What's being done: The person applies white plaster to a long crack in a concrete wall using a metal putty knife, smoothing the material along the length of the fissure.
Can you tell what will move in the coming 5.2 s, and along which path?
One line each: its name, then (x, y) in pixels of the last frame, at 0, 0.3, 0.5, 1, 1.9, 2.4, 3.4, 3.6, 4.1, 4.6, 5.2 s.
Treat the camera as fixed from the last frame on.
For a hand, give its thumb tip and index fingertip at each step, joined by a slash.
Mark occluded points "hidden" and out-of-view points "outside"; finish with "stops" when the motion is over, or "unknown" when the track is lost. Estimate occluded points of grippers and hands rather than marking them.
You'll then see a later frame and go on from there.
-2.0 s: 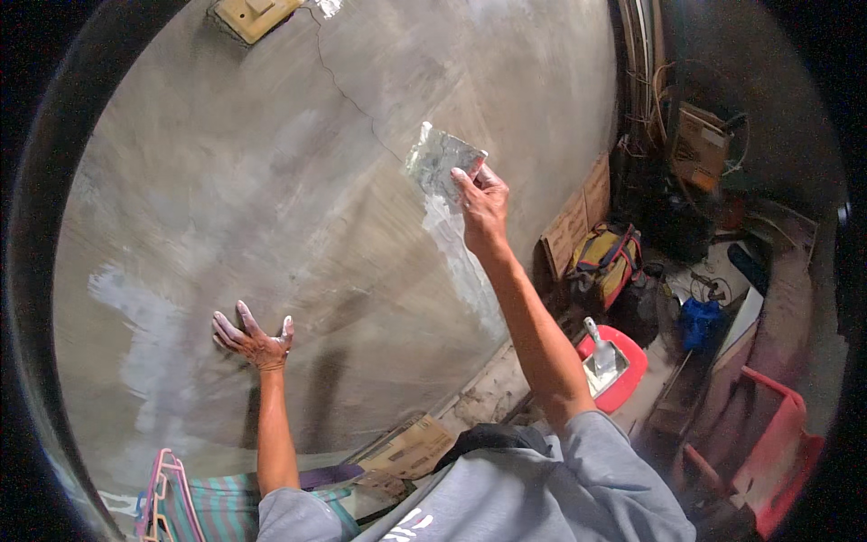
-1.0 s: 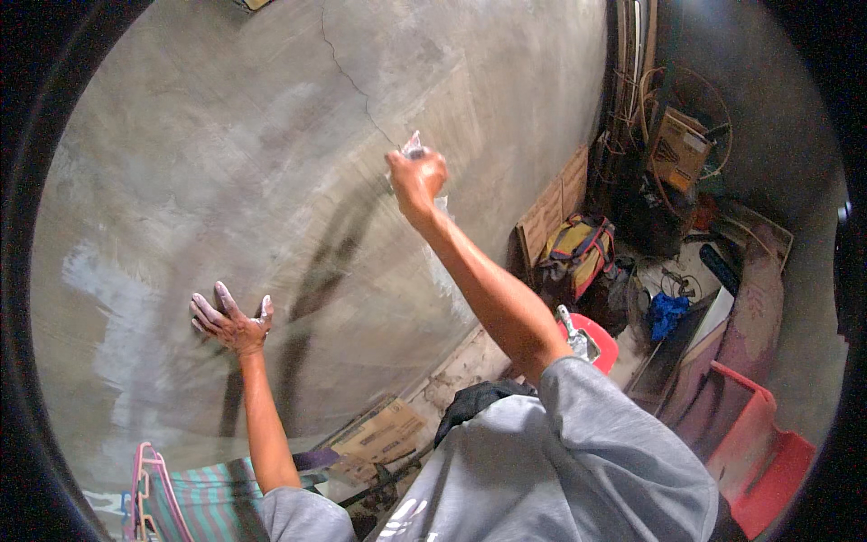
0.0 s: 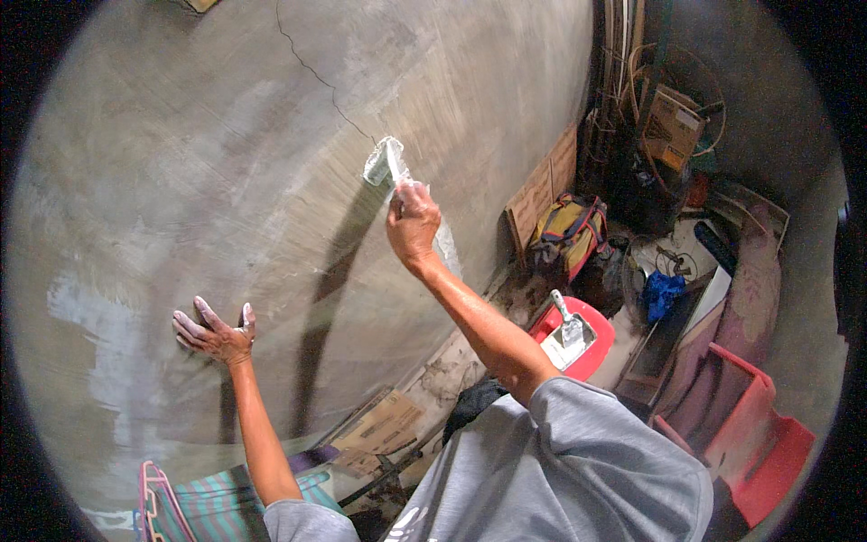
wide metal putty knife: (397, 165) (393, 179) (399, 139) (436, 208) (380, 129) (364, 129) (396, 150) (383, 126) (402, 105) (355, 161) (427, 215)
right hand: (399, 197)/(398, 186) (405, 204)/(407, 197) (399, 168)/(399, 159) (437, 215)/(438, 222) (379, 128)/(378, 136) (361, 163)/(362, 146) (405, 151)/(403, 157) (385, 129)/(382, 136) (407, 126)/(408, 131) (362, 202)/(359, 183) (429, 220)/(425, 219)

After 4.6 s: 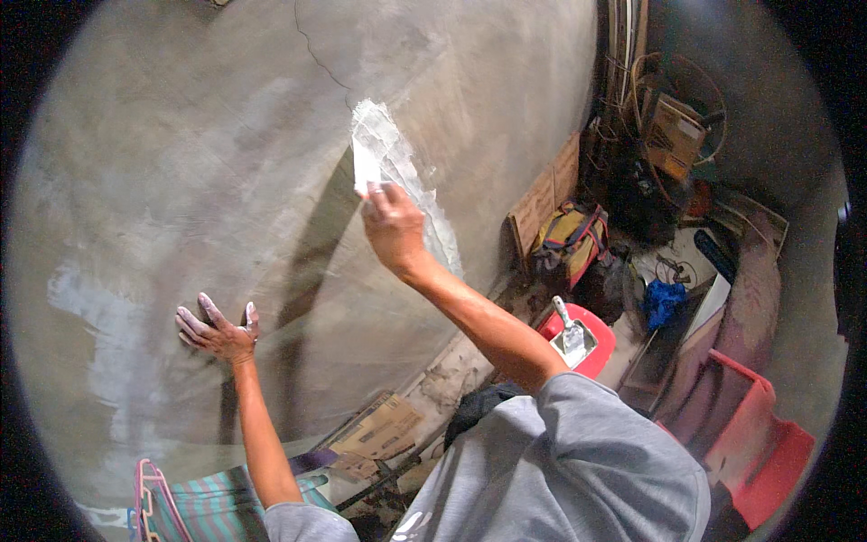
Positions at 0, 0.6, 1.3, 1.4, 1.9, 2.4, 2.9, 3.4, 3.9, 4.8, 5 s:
wide metal putty knife: (366, 163) (434, 219) (387, 142) (377, 121) (364, 109) (452, 180) (426, 175) (383, 120) (371, 74) (421, 216) (435, 237)
right hand: (371, 203)/(369, 184) (436, 224)/(432, 222) (387, 147)/(383, 149) (379, 126)/(378, 137) (364, 146)/(366, 125) (454, 192)/(455, 188) (429, 179)/(426, 182) (385, 121)/(386, 131) (377, 98)/(381, 95) (426, 224)/(426, 222) (441, 245)/(440, 242)

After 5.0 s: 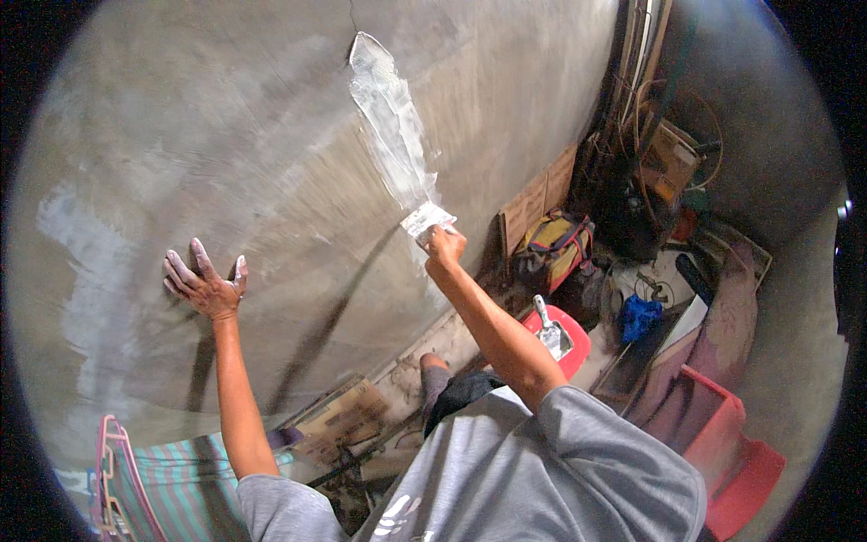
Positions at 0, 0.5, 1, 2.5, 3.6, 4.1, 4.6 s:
wide metal putty knife: (428, 221) (411, 201) (385, 125) (465, 177) (420, 121) (391, 67) outside
right hand: (433, 229)/(432, 227) (414, 201)/(411, 202) (385, 125)/(384, 124) (467, 183)/(466, 183) (420, 123)/(418, 127) (397, 58)/(399, 62) (387, 11)/(390, 2)

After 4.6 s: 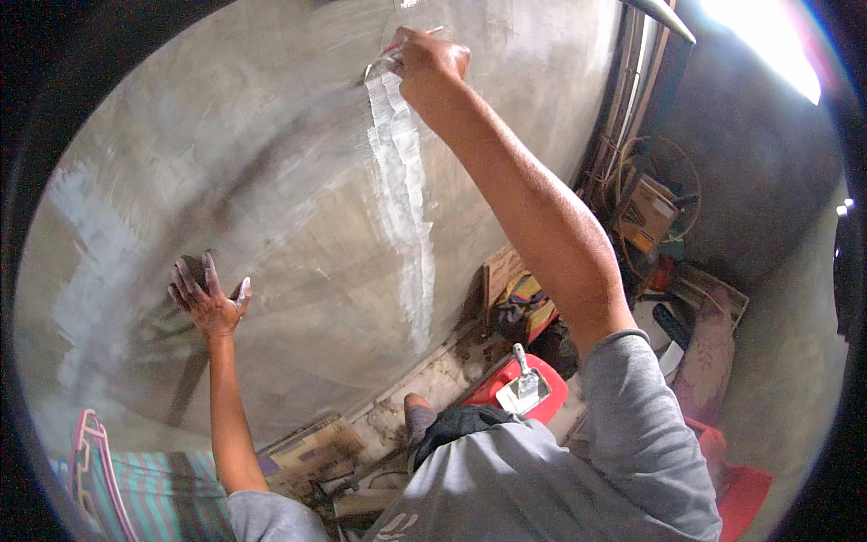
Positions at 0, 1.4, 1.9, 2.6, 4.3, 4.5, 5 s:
wide metal putty knife: (389, 57) (422, 147) (376, 76) (395, 34) (378, 63) (409, 39) (373, 105)
right hand: (395, 70)/(398, 62) (429, 147)/(429, 151) (381, 65)/(385, 70) (406, 68)/(408, 55) (382, 103)/(375, 80) (417, 68)/(409, 56) (389, 129)/(380, 120)

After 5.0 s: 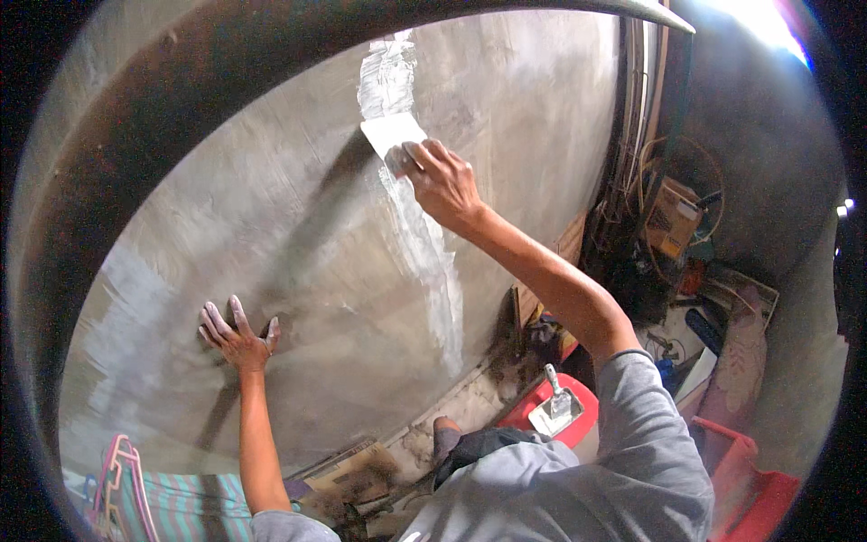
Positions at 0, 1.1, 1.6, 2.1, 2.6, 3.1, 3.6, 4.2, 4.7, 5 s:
wide metal putty knife: (396, 140) (393, 86) (427, 71) (398, 67) (402, 66) (411, 46) (411, 50) (412, 47) (411, 51) (387, 90)
right hand: (413, 163)/(404, 154) (408, 92)/(409, 75) (424, 92)/(429, 76) (403, 99)/(397, 77) (398, 105)/(394, 77) (423, 72)/(417, 53) (413, 79)/(410, 62) (425, 77)/(413, 61) (429, 82)/(414, 68) (405, 124)/(396, 119)

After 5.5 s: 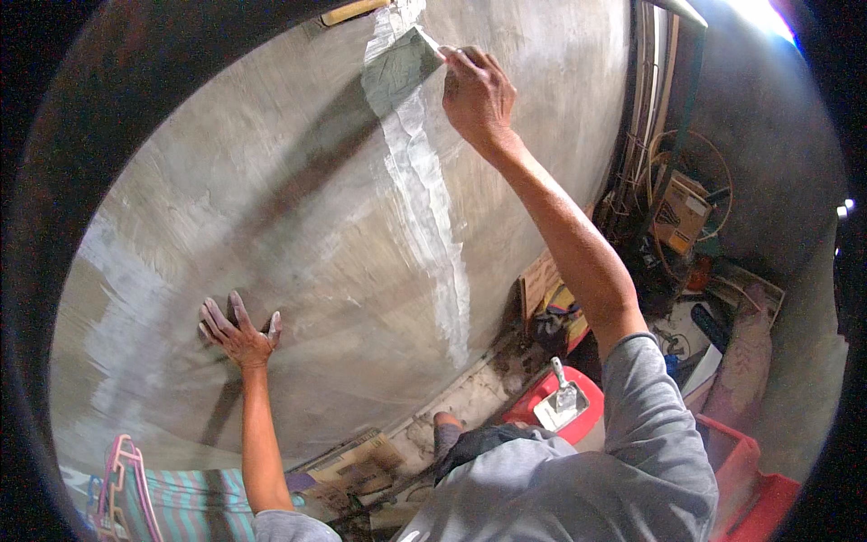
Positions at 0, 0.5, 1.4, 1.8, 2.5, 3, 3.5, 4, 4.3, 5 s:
wide metal putty knife: (421, 51) (452, 67) (440, 43) (413, 46) (420, 209) (460, 298) (449, 292) (427, 242) (396, 186) (492, 271)
right hand: (455, 72)/(439, 57) (455, 89)/(456, 83) (445, 64)/(443, 48) (425, 77)/(413, 61) (431, 244)/(419, 225) (462, 303)/(464, 302) (449, 294)/(450, 293) (433, 232)/(429, 242) (395, 196)/(402, 200) (497, 264)/(496, 263)

